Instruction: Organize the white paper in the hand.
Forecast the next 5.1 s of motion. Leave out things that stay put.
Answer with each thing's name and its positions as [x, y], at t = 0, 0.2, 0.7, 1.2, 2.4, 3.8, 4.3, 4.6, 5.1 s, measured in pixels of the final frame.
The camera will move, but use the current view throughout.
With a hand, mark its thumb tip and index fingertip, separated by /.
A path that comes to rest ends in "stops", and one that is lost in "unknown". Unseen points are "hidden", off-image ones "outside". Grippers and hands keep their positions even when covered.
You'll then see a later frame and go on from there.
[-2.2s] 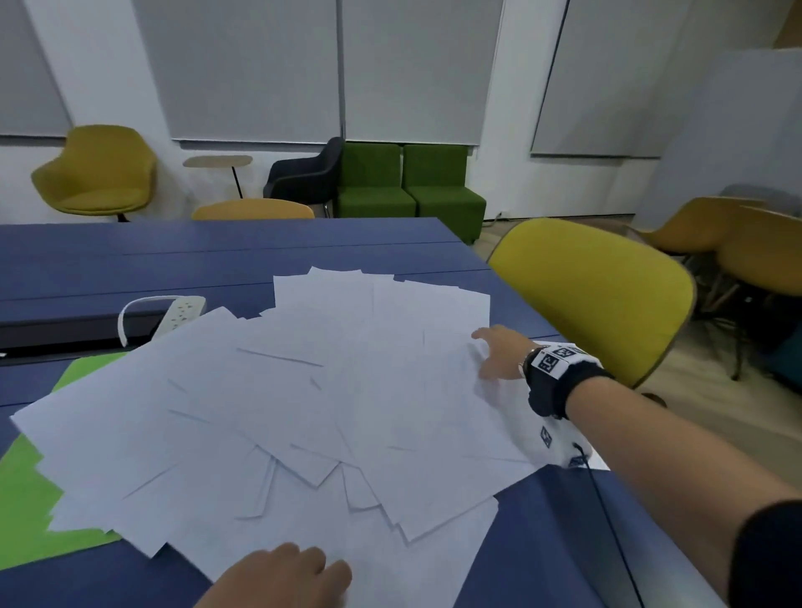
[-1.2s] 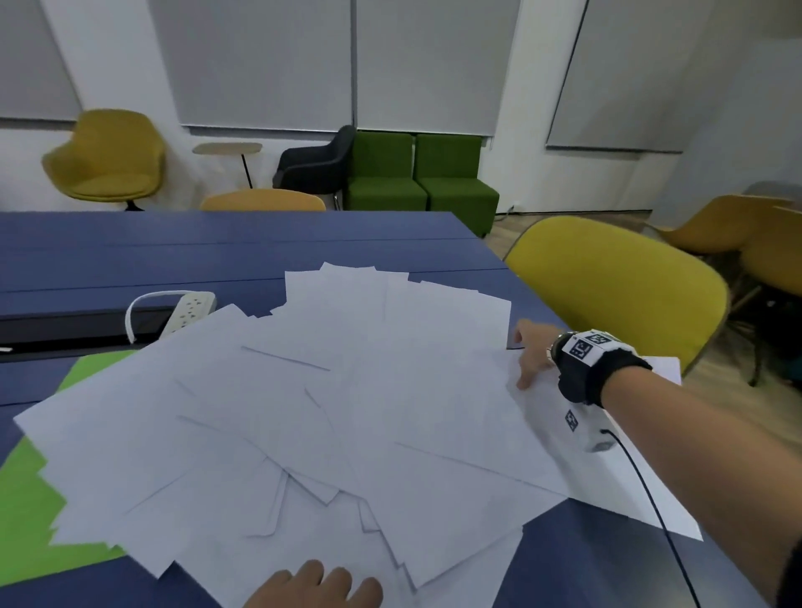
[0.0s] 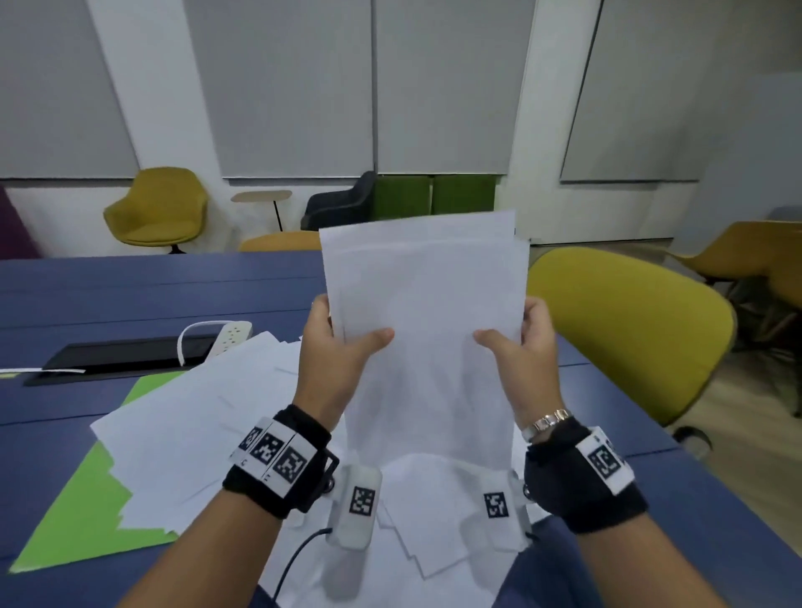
stack of white paper: [426, 338] [434, 356] [425, 347] [386, 337] [347, 338] [384, 329] [386, 334] [384, 343] [346, 319]
left hand: [390, 334]/[361, 301] [380, 352]/[365, 326] [381, 363]/[369, 335] [347, 359]/[344, 330] [300, 354]/[301, 332] [335, 342]/[321, 323] [336, 355]/[331, 331] [336, 364]/[337, 332] [304, 348]/[297, 311]
right hand: [480, 333]/[501, 307] [486, 354]/[497, 322] [471, 360]/[490, 340] [533, 406]/[554, 386] [614, 299]/[615, 312] [432, 333]/[443, 306] [435, 347]/[444, 324] [432, 348]/[439, 323] [504, 389]/[535, 388]

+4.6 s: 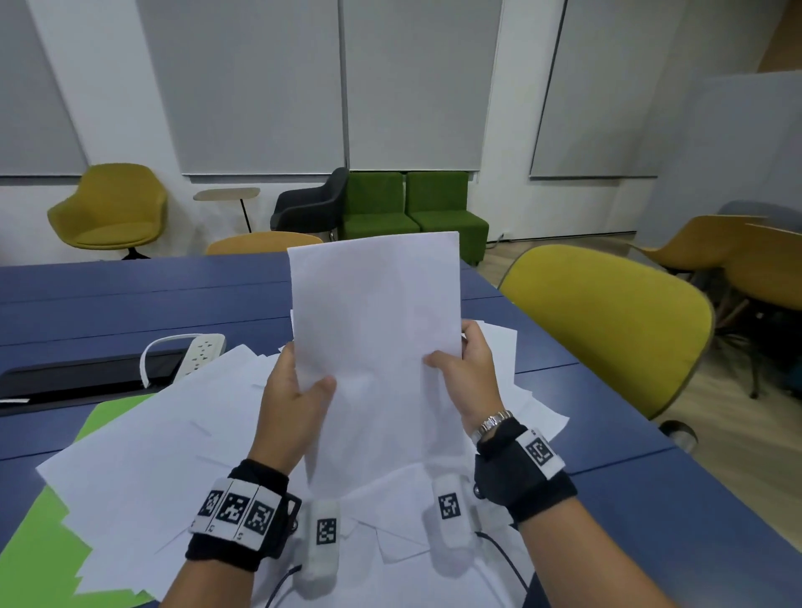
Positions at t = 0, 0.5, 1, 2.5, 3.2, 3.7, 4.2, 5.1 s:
stack of white paper: [380, 357] [337, 333] [335, 334] [291, 344] [386, 358] [313, 323] [342, 320] [379, 305]
left hand: [328, 384]/[328, 348] [291, 368]/[281, 326] [287, 365]/[282, 321] [238, 379]/[242, 337] [324, 389]/[312, 350] [262, 381]/[258, 337] [273, 372]/[276, 340] [309, 345]/[308, 309]
right hand: [431, 361]/[438, 333] [502, 396]/[533, 394] [521, 383]/[533, 382] [601, 223]/[594, 210] [483, 277]/[492, 269] [569, 257]/[582, 252] [456, 308]/[457, 302] [438, 321]/[441, 291]

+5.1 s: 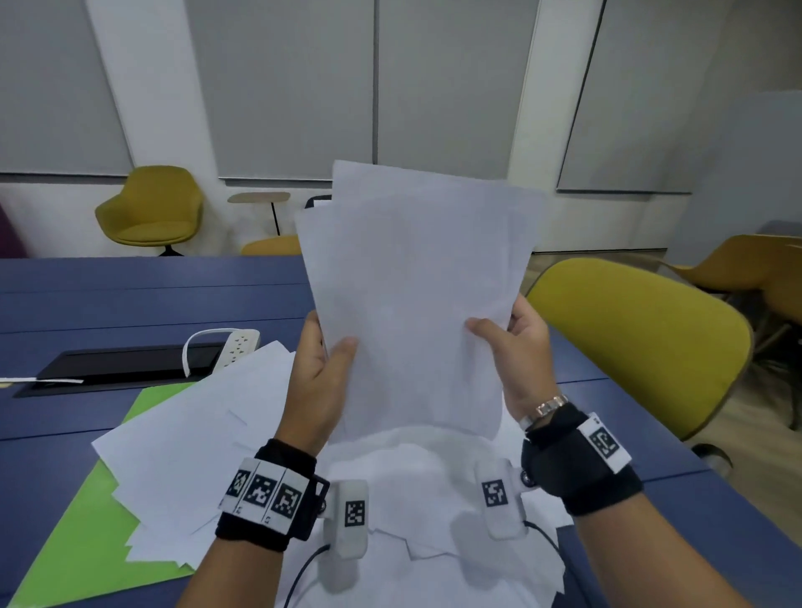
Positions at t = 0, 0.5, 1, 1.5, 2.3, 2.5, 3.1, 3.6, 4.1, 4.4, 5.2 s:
stack of white paper: [416, 307] [419, 351] [422, 352] [443, 355] [505, 371] [503, 370] [369, 327] [366, 320] [367, 318] [361, 318] [318, 327]
left hand: [348, 342]/[350, 308] [370, 363]/[350, 336] [369, 359]/[358, 336] [388, 354]/[373, 338] [448, 397]/[446, 365] [446, 400]/[447, 364] [323, 357]/[323, 318] [316, 351]/[317, 316] [314, 351]/[316, 316] [311, 350]/[313, 315] [266, 367]/[270, 326]
right hand: [472, 326]/[476, 297] [476, 358]/[484, 336] [477, 361]/[486, 341] [497, 364]/[514, 341] [554, 399]/[560, 373] [550, 403]/[556, 380] [527, 385]/[550, 394] [487, 422]/[526, 407] [508, 403]/[517, 398] [516, 372]/[536, 385] [563, 313]/[560, 315]

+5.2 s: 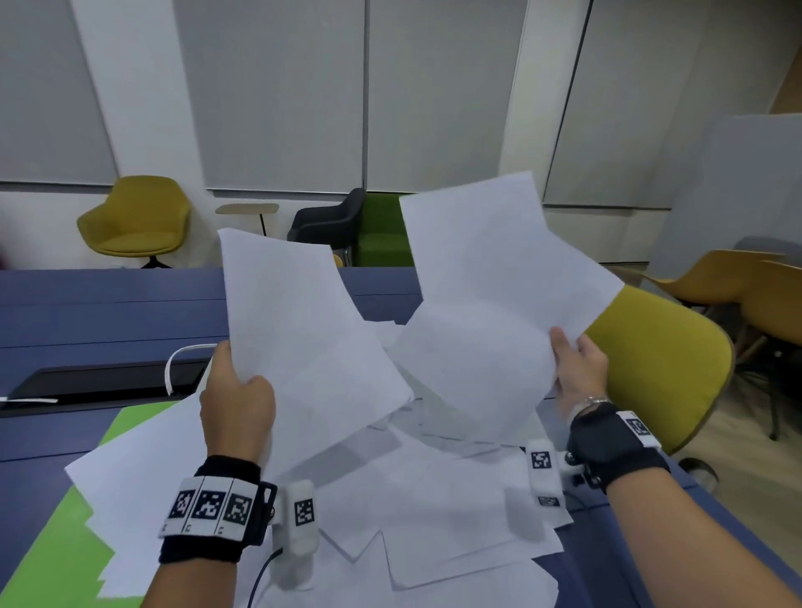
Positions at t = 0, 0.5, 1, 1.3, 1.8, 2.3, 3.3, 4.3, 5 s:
stack of white paper: [307, 345] [377, 365] [393, 368] [401, 394] [414, 314] [403, 384] [416, 344] [422, 371] [366, 338]
left hand: [253, 387]/[257, 344] [287, 320]/[317, 327] [313, 380]/[315, 348] [333, 396]/[346, 365] [346, 337]/[321, 314] [364, 352]/[296, 293] [356, 353]/[336, 320] [363, 402]/[371, 366] [314, 370]/[310, 339]
right hand: [553, 329]/[549, 331] [461, 355]/[467, 356] [490, 333]/[495, 339] [464, 328]/[482, 337] [468, 315]/[486, 296] [447, 375]/[463, 348] [468, 353]/[481, 343] [467, 408]/[468, 382] [490, 426]/[519, 422]

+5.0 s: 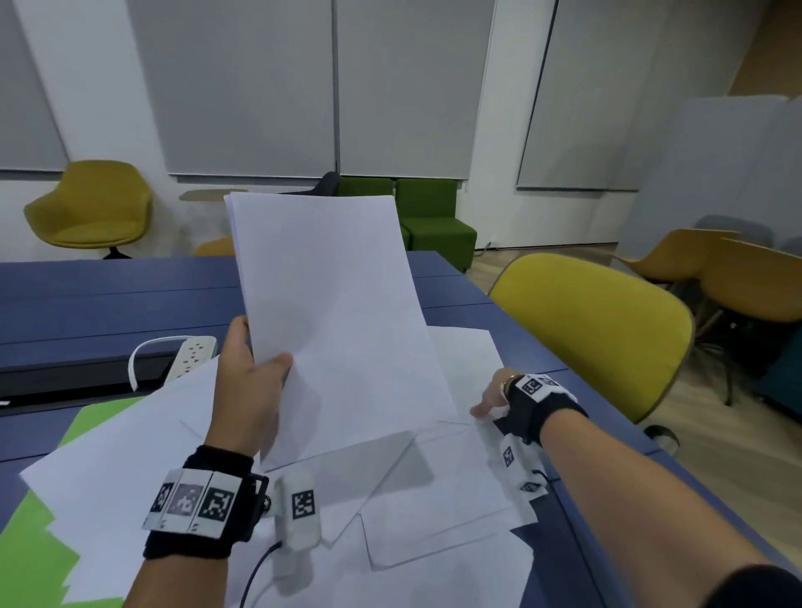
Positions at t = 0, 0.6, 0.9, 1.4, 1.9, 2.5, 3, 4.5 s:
stack of white paper: [338, 323] [237, 289] [207, 259] [173, 246] [171, 254] [160, 269] [222, 329] [360, 354]
left hand: [286, 358]/[280, 326] [225, 342]/[197, 317] [204, 330]/[159, 301] [178, 325]/[129, 303] [166, 328]/[121, 307] [154, 335]/[111, 309] [164, 365]/[167, 325] [299, 339]/[284, 305]
right hand: [467, 406]/[495, 401] [499, 362]/[497, 357] [401, 379]/[399, 372] [380, 362]/[387, 358] [366, 363]/[376, 349] [410, 338]/[409, 343] [484, 306]/[487, 293] [416, 327]/[414, 302]

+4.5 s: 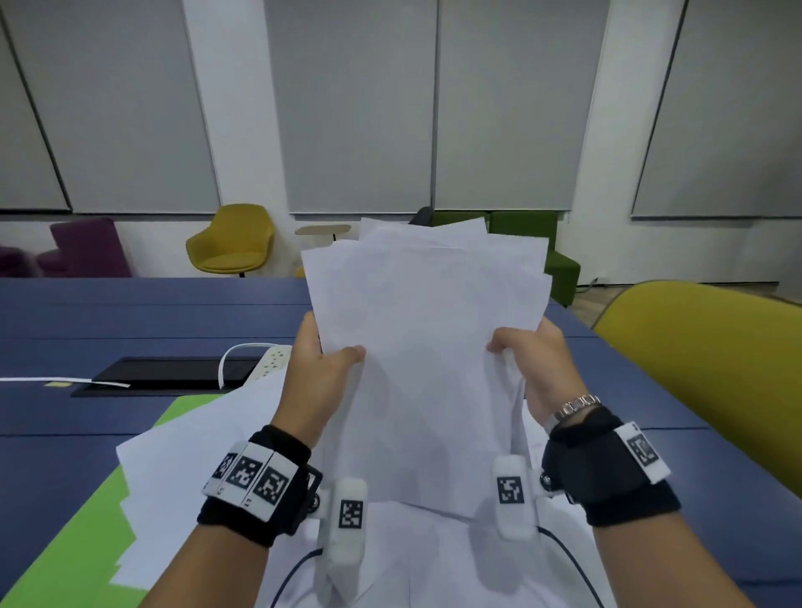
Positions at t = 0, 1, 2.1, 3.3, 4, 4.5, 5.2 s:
stack of white paper: [424, 370] [417, 348] [421, 334] [411, 367] [409, 370] [410, 369] [368, 296]
left hand: [359, 346]/[346, 308] [363, 339]/[351, 323] [352, 373]/[358, 343] [326, 369]/[312, 341] [325, 377]/[330, 347] [332, 396]/[336, 359] [312, 355]/[305, 331]
right hand: [491, 345]/[491, 316] [467, 344]/[468, 315] [469, 368]/[474, 347] [482, 357]/[489, 332] [488, 374]/[484, 351] [489, 393]/[485, 370] [471, 312]/[533, 312]

